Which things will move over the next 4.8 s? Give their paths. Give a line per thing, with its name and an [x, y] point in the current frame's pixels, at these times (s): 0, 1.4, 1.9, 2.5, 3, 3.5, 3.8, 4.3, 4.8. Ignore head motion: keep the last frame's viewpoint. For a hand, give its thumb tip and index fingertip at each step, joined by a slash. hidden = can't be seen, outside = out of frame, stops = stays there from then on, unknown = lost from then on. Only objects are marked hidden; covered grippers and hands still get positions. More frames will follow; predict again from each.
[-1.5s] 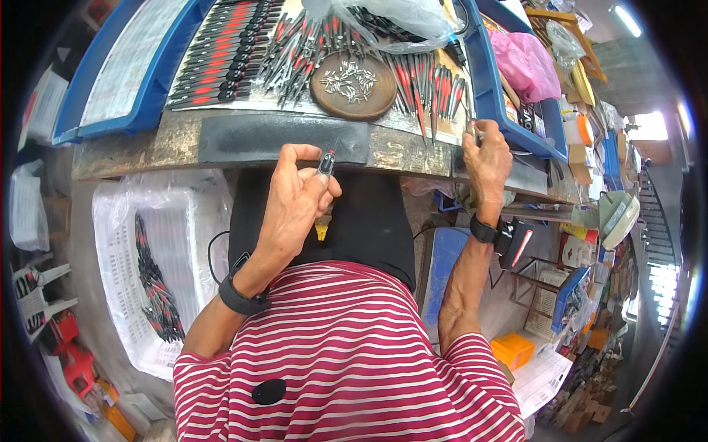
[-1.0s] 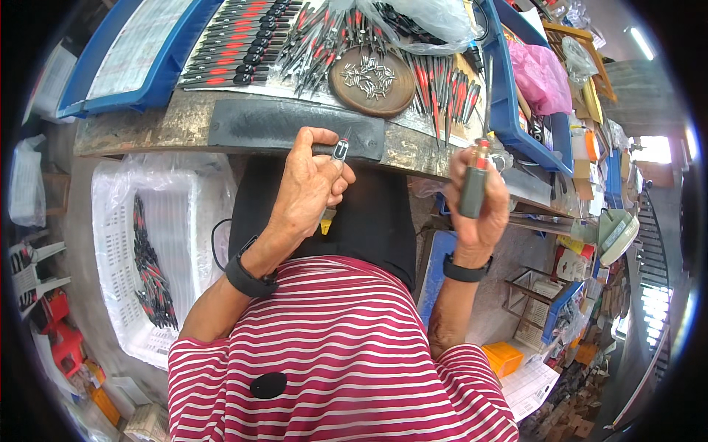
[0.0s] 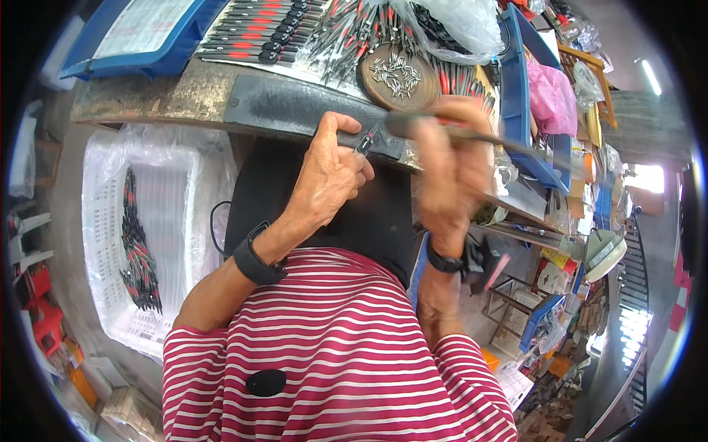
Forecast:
assembled red and grey drawing compass with black head: [363, 146] [361, 152] [325, 104] [295, 68] outside outside outside hidden hidden
long metal hand tool with dark handle: [445, 129] [491, 146] [500, 140] hidden hidden hidden hidden hidden hidden
left hand: [360, 163]/[356, 132] [360, 147]/[357, 157] [326, 105]/[323, 109] [299, 83]/[302, 58] [261, 72]/[267, 34] [268, 101]/[281, 77] [271, 102]/[285, 82] [301, 61]/[309, 56] [351, 5]/[352, 6]
right hand: [405, 118]/[419, 104] [486, 149]/[495, 145] [499, 139]/[508, 138] [330, 97]/[310, 71] outside outside outside outside [444, 105]/[445, 102]

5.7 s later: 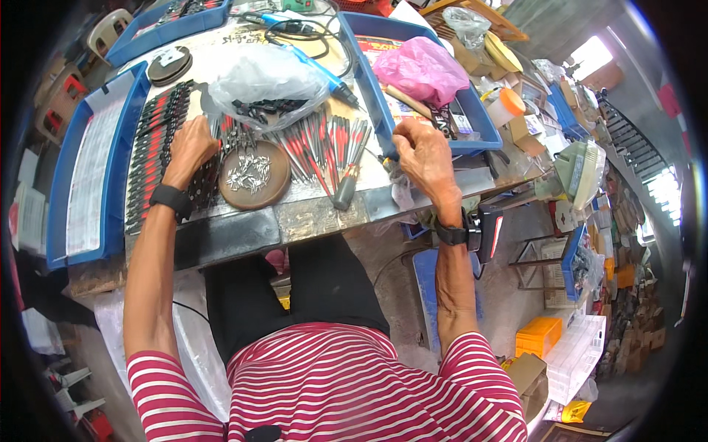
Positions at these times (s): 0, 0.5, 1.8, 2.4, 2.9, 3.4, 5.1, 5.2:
long metal hand tool with dark handle: [351, 176] [341, 181] [377, 174] hidden hidden [364, 167] stops
grey and red compass leg: hidden hidden [191, 188] [187, 205] [203, 211] [241, 239] [270, 282] [270, 281]
grey and red compass leg: hidden hidden hidden hidden hidden [331, 175] [279, 278] [278, 278]
left hand: [204, 133]/[199, 133] [210, 135]/[203, 130] [190, 182]/[198, 172] [186, 203]/[192, 190] [202, 208]/[209, 196] [237, 216]/[247, 222] [264, 255]/[267, 255] [264, 255]/[267, 256]
right hand: [397, 136]/[399, 135] [341, 174]/[351, 172] [384, 179]/[386, 167] [358, 138]/[366, 142] [358, 136]/[364, 137] [324, 177]/[333, 174] [273, 298]/[264, 235] [273, 298]/[264, 236]

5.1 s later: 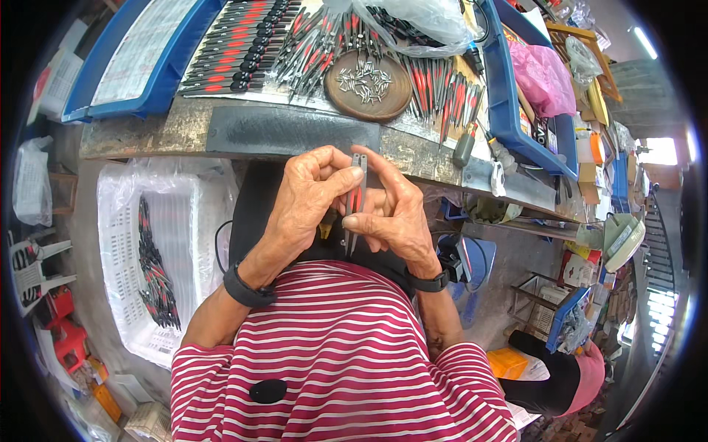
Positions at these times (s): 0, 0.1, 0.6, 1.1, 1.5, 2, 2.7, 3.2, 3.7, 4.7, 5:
grey and red compass leg: [350, 203] [350, 203] [351, 201] [359, 220] [365, 206] [375, 146] [350, 128] [346, 133] [342, 141] [353, 182] [350, 191]
grey and red compass leg: [360, 203] [359, 203] [360, 201] [365, 221] [371, 207] [382, 147] [357, 131] [352, 135] [348, 144] hidden hidden
black plastic compass head cap: hidden hidden hidden hidden hidden hidden hidden hidden [405, 80] [381, 177] [376, 187]
left hand: [358, 171]/[357, 173] [358, 171]/[357, 173] [360, 168]/[358, 175] [378, 185]/[370, 197] [386, 174]/[381, 181] [383, 153]/[378, 150] [357, 136]/[347, 126] [349, 140]/[340, 128] [345, 148]/[340, 136] [362, 191]/[353, 179] [353, 200]/[351, 190]
right hand: [347, 223]/[358, 151] [347, 223]/[357, 151] [350, 212]/[357, 151] [391, 177]/[375, 164] [403, 163]/[386, 154] [390, 141]/[381, 133] [393, 67]/[390, 69] [405, 33]/[404, 27] [417, 79]/[413, 72] [390, 181]/[392, 162] [386, 192]/[388, 179]

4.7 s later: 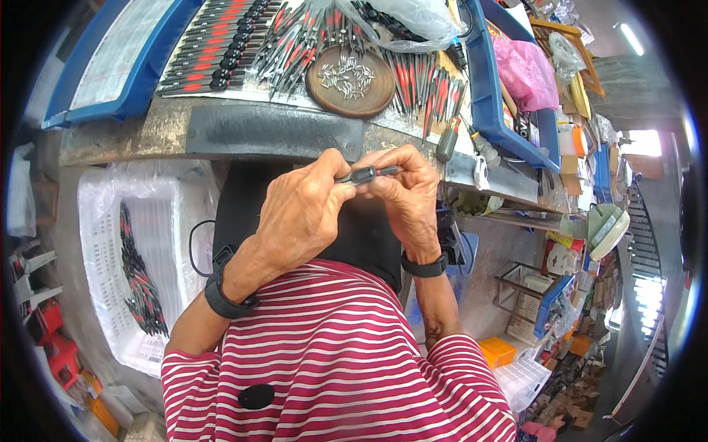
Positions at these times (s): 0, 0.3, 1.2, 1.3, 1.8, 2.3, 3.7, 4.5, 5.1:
grey and red compass leg: [337, 180] [335, 190] [310, 195] [310, 197] [315, 194] [318, 194] [309, 209] [311, 219] [310, 225]
black plastic compass head cap: [366, 175] [360, 185] [364, 194] [361, 192] hidden hidden [358, 210] [357, 221] [354, 225]
left hand: [347, 190]/[337, 177] [338, 198]/[335, 189] [344, 208]/[350, 186] [342, 209]/[347, 188] [359, 211]/[349, 198] [354, 213]/[353, 202] [340, 217]/[341, 211] [336, 229]/[342, 216] [345, 233]/[343, 223]
right hand: [375, 178]/[377, 159] [371, 190]/[373, 177] [367, 196]/[371, 186] [367, 197]/[369, 186] [368, 203]/[366, 186] [368, 204]/[366, 192] [362, 217]/[363, 202] [364, 226]/[363, 216] [362, 230]/[360, 221]

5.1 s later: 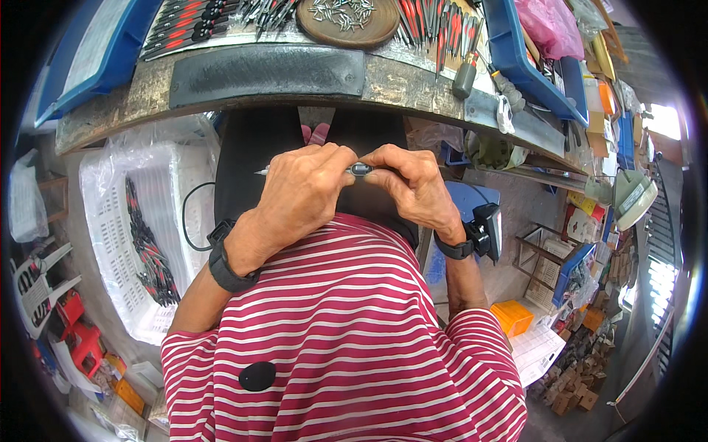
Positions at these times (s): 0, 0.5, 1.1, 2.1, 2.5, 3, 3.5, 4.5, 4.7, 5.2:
grey and red compass leg: [310, 171] [306, 175] [307, 180] [293, 176] [291, 160] [300, 133] [335, 175] [342, 150] [340, 145] [340, 152]
grey and red compass leg: hidden hidden hidden hidden hidden hidden [338, 177] [347, 151] [344, 146] [345, 152]
black plastic compass head cap: [361, 169] [359, 175] [358, 181] [346, 177] [351, 160] [356, 148] [361, 135] [344, 103] [339, 98] [340, 104]
left hand: [351, 179]/[347, 167] [344, 184]/[342, 172] [350, 188]/[345, 179] [328, 183]/[331, 177] [329, 166]/[331, 161] [339, 147]/[346, 134] [349, 153]/[358, 139] [348, 122]/[345, 109] stops
right hand: [370, 175]/[367, 164] [368, 179]/[372, 171] [366, 184]/[370, 179] [350, 182]/[355, 174] [354, 166]/[358, 155] [363, 141]/[364, 130] [368, 117]/[367, 108] [347, 169]/[347, 180] [356, 159]/[345, 177] [341, 178]/[343, 184]

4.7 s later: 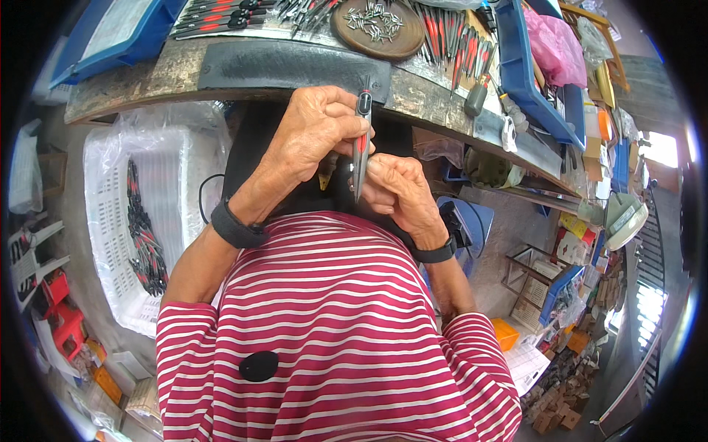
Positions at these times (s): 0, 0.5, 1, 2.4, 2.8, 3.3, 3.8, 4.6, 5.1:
grey and red compass leg: [361, 147] [359, 153] [361, 156] [357, 157] [352, 163] [329, 180] [311, 199] [309, 208] [309, 208]
black plastic compass head cap: [364, 103] [364, 109] [370, 117] [374, 118] [372, 161] [368, 177] [351, 209] [352, 217] [352, 217]
left hand: [369, 121]/[364, 111] [369, 125]/[363, 115] [362, 123]/[368, 119] [373, 130]/[375, 122] [360, 164]/[367, 160] [362, 188]/[362, 174] [345, 217]/[339, 208] [349, 221]/[345, 212] [349, 224]/[348, 208]
right hand: [374, 161]/[361, 178] [358, 179]/[358, 185] [356, 183]/[359, 191] [372, 170]/[367, 174] [387, 156]/[379, 146] [383, 178]/[375, 172] [358, 216]/[353, 211] [356, 222]/[361, 216] [356, 229]/[358, 213]

